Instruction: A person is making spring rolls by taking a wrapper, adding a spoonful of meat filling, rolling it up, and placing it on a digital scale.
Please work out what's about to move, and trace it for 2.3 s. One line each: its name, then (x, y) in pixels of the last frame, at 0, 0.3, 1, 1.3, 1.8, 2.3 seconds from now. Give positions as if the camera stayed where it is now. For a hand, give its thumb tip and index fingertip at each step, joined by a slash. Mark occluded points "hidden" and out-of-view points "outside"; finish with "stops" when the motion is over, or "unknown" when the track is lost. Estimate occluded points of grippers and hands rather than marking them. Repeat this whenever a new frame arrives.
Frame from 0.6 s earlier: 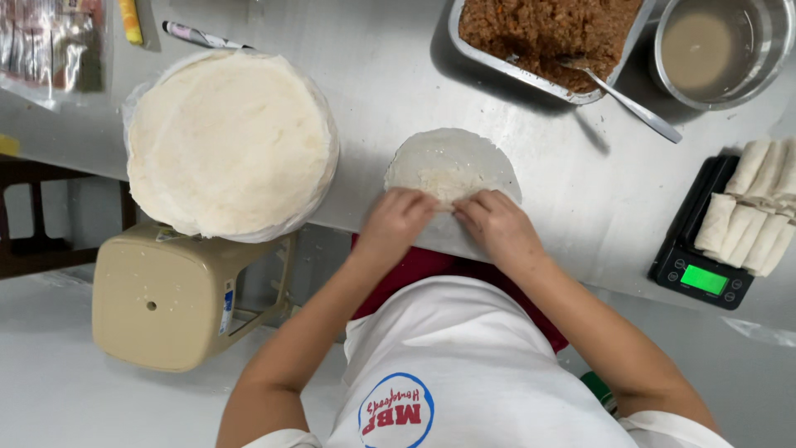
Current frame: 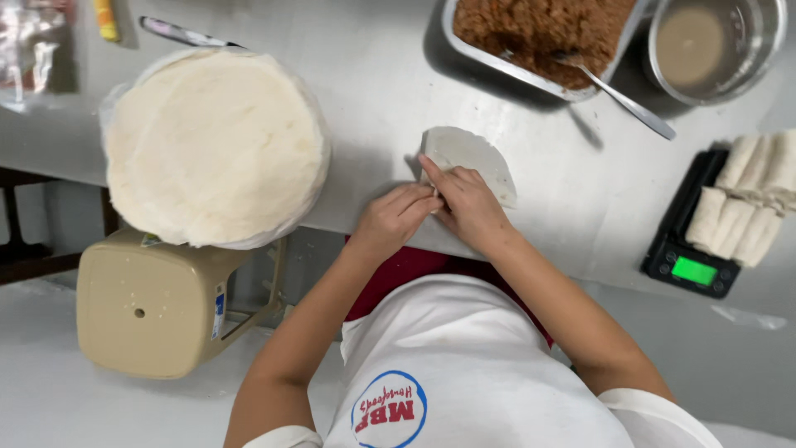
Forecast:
thin spring roll wrapper with filling: (463, 169) (465, 173) (452, 168) (453, 174) (467, 224) (469, 210)
left hand: (433, 206)/(438, 200) (457, 201)/(469, 194) (438, 202)/(457, 192) (439, 198)/(459, 190) (465, 255)/(477, 244) (460, 240)/(457, 230)
right hand: (433, 205)/(423, 164) (503, 211)/(503, 204) (727, 135)/(694, 79) (698, 148)/(672, 99) (477, 235)/(467, 180) (471, 242)/(474, 232)

